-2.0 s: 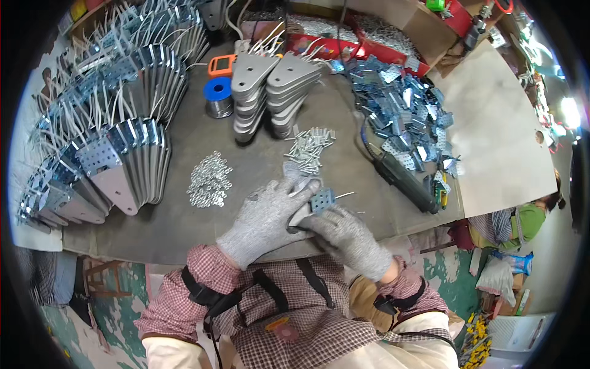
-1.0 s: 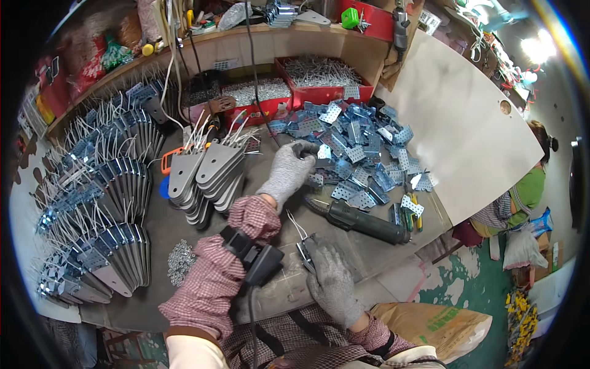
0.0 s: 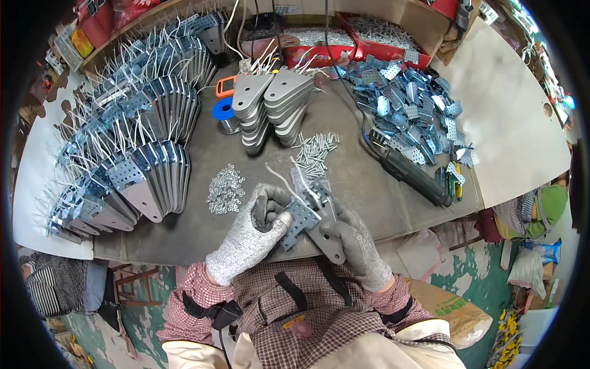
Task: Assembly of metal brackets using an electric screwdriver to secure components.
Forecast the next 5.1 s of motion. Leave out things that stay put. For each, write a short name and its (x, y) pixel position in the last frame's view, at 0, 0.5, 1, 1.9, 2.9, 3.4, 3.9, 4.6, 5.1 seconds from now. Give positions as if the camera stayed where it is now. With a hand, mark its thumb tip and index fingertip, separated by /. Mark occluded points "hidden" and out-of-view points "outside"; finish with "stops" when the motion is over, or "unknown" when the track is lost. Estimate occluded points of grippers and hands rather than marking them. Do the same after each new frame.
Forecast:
dark green electric screwdriver: (409, 174) (409, 174) (409, 174) (375, 195) (372, 193) (374, 195) (375, 196) (371, 198) (370, 191)
grey triangular plate with wires: (324, 232) (306, 237) (299, 223) (294, 228) (298, 235) (301, 236) (302, 237) (298, 238) (293, 240)
blue perforated metal bracket: (297, 223) (289, 208) (294, 205) (285, 214) (289, 212) (292, 211) (293, 213) (286, 217) (281, 221)
left hand: (291, 217)/(285, 203) (283, 216)/(277, 194) (311, 254)/(288, 212) (308, 264)/(285, 214) (242, 205)/(244, 195) (295, 235)/(284, 224) (292, 244)/(290, 229) (290, 240)/(284, 226) (284, 241)/(276, 229)
right hand: (326, 227)/(315, 202) (307, 236)/(305, 204) (405, 179)/(417, 157) (412, 176)/(395, 166) (407, 173)/(388, 162) (407, 171)/(388, 163) (407, 171)/(391, 167) (406, 172)/(387, 164) (395, 168)/(375, 164)

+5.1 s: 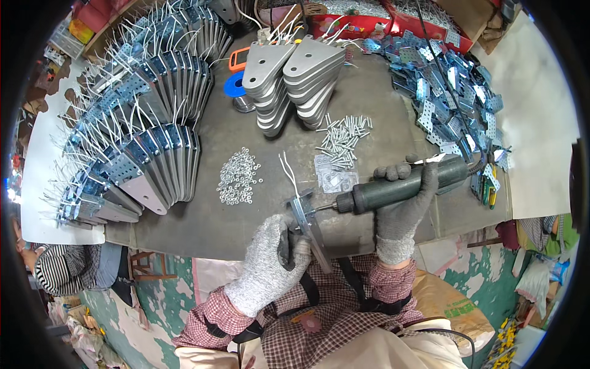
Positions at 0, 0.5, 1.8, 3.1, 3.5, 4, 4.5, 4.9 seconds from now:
dark green electric screwdriver: (402, 188) (399, 194) (404, 197) (399, 183) (399, 183) (400, 183) (424, 172) (484, 155)
grey triangular plate with wires: (312, 236) (314, 235) (315, 207) (322, 203) (323, 202) (324, 202) (318, 232) (313, 210)
blue perforated metal bracket: (300, 214) (301, 213) (316, 225) (326, 225) (329, 225) (330, 226) (320, 238) (331, 227)
left hand: (301, 240)/(294, 225) (303, 239)/(295, 226) (296, 248)/(304, 236) (264, 185)/(263, 176) (321, 238)/(314, 216) (318, 229)/(320, 213) (304, 240)/(316, 222) (308, 235)/(317, 219)
right hand: (434, 167)/(411, 159) (437, 168)/(414, 161) (442, 169)/(421, 153) (447, 168)/(427, 153) (450, 168)/(433, 161) (450, 170)/(434, 165) (448, 178)/(427, 169) (454, 170)/(439, 139)

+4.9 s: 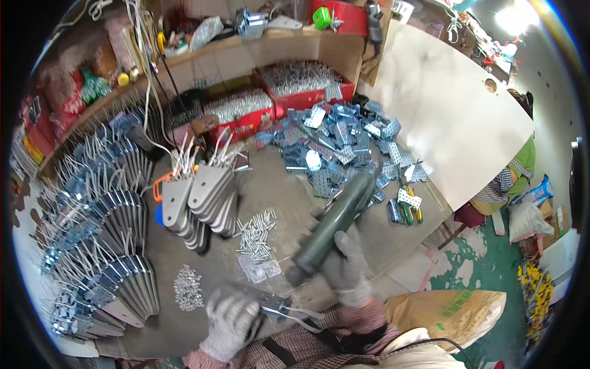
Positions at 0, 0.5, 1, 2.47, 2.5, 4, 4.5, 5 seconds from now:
dark green electric screwdriver: (334, 224) (351, 228) (345, 226) stops
grey triangular plate with wires: (254, 298) (233, 295) (118, 311) (115, 314) stops
grey triangular plate with wires: hidden hidden hidden (264, 295) (264, 296) (264, 293) (265, 296) (275, 307)
blue perforated metal bracket: (272, 306) (240, 282) (103, 300) (98, 305) stops
left hand: (256, 318)/(255, 305) (240, 315)/(220, 293) (139, 326)/(115, 324) (284, 313)/(259, 272) (285, 312)/(259, 272) (287, 308)/(258, 265) (284, 310)/(268, 267) (279, 323)/(258, 284)
right hand: (343, 229)/(329, 205) (368, 218)/(365, 200) (333, 165)/(335, 150) (274, 247)/(271, 234) (273, 242)/(271, 229) (278, 245)/(272, 227) (284, 304)/(278, 298) (293, 327)/(286, 290)

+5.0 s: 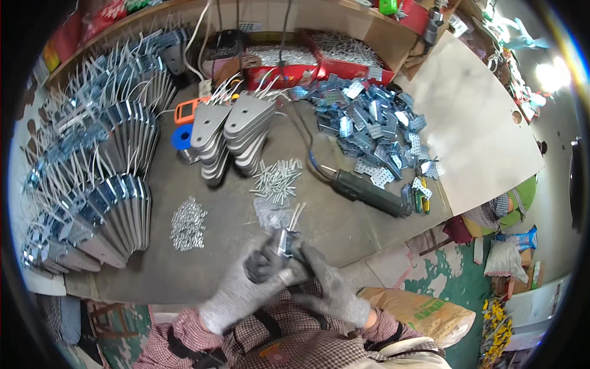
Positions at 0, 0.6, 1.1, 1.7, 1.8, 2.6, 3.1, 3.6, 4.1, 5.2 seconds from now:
dark green electric screwdriver: (371, 195) (371, 195) (371, 195) (371, 195) (371, 195) (371, 195) (384, 188) (344, 216) (345, 216) (339, 215)
grey triangular plate with wires: (288, 258) (334, 234) (325, 234) (280, 271) (278, 273) (272, 258) (268, 258) (266, 261) stops
blue perforated metal bracket: (288, 244) (336, 223) (325, 218) (274, 237) (273, 238) (269, 237) stops
blue perforated metal bracket: hidden (340, 136) (266, 243) (262, 250) (261, 251) (262, 240) stops
left hand: (296, 275)/(275, 230) (342, 140)/(338, 128) (260, 257)/(271, 217) (253, 258)/(251, 231) (252, 257)/(248, 229) (283, 282)/(257, 245) (281, 285)/(257, 244) (277, 288)/(257, 246) (283, 292)/(258, 248) (258, 268)/(248, 252)
right hand: (298, 285)/(304, 242) (330, 254)/(341, 231) (317, 251)/(328, 223) (287, 273)/(268, 239) (286, 273)/(267, 240) (366, 204)/(375, 177) (421, 176)/(388, 152) (376, 199)/(362, 194) (376, 199)/(362, 190) (369, 193)/(352, 182)

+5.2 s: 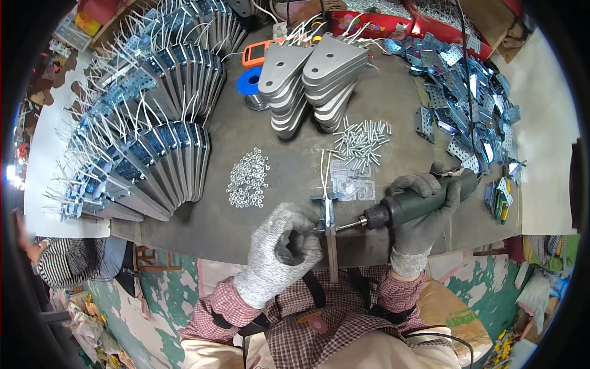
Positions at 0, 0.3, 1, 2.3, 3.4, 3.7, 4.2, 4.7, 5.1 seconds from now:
dark green electric screwdriver: (420, 201) (420, 201) (418, 200) (424, 197) (409, 194) (410, 194) (407, 194) stops
grey triangular plate with wires: (331, 240) (332, 240) (327, 241) (318, 243) (314, 214) stops
blue perforated metal bracket: (332, 213) (333, 213) (326, 214) (317, 218) (322, 239) stops
blue perforated metal bracket: (325, 213) (326, 213) (319, 215) (308, 220) (315, 240) stops
left hand: (315, 242)/(308, 225) (328, 246)/(316, 234) (322, 246)/(315, 233) (320, 257)/(310, 236) (281, 204)/(277, 192) (303, 238)/(297, 229) (308, 233)/(300, 229) (249, 234)/(252, 219) (273, 263)/(276, 245)
right hand: (457, 183)/(442, 164) (456, 182)/(442, 172) (454, 181)/(439, 172) (450, 183)/(436, 166) (445, 177)/(426, 156) (445, 177)/(427, 161) (439, 174)/(421, 163) (438, 173)/(418, 157) (438, 172)/(418, 156)

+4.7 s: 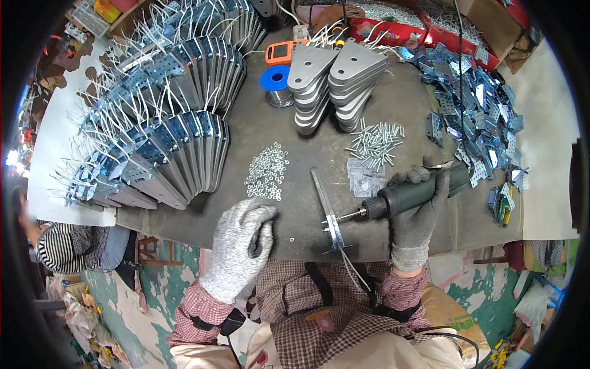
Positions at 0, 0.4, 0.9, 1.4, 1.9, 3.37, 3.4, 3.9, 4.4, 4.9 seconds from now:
dark green electric screwdriver: (415, 193) (414, 192) (416, 193) (414, 193) (417, 193) (456, 158) (463, 162) (466, 195) stops
grey triangular plate with wires: (326, 208) (326, 208) (328, 208) (326, 208) (329, 207) (338, 225) (329, 222) (177, 179) (196, 170) (199, 170)
blue perforated metal bracket: (331, 234) (331, 234) (333, 233) (328, 233) (333, 235) (360, 215) (359, 217) (162, 160) (186, 154) (191, 154)
left hand: (265, 226)/(270, 211) (285, 257)/(289, 239) (319, 245)/(320, 223) (335, 244)/(314, 200) (337, 255)/(337, 206) (333, 243)/(340, 207) (334, 242)/(333, 204) (197, 206)/(160, 193) (185, 189)/(208, 167) (187, 192)/(215, 166)
right hand: (447, 174)/(428, 159) (446, 173)/(429, 158) (447, 174)/(431, 163) (446, 172)/(427, 159) (448, 174)/(433, 163) (469, 194)/(482, 168) (472, 192)/(486, 168) (197, 210)/(213, 138) (182, 198)/(226, 140) (198, 193)/(232, 145)

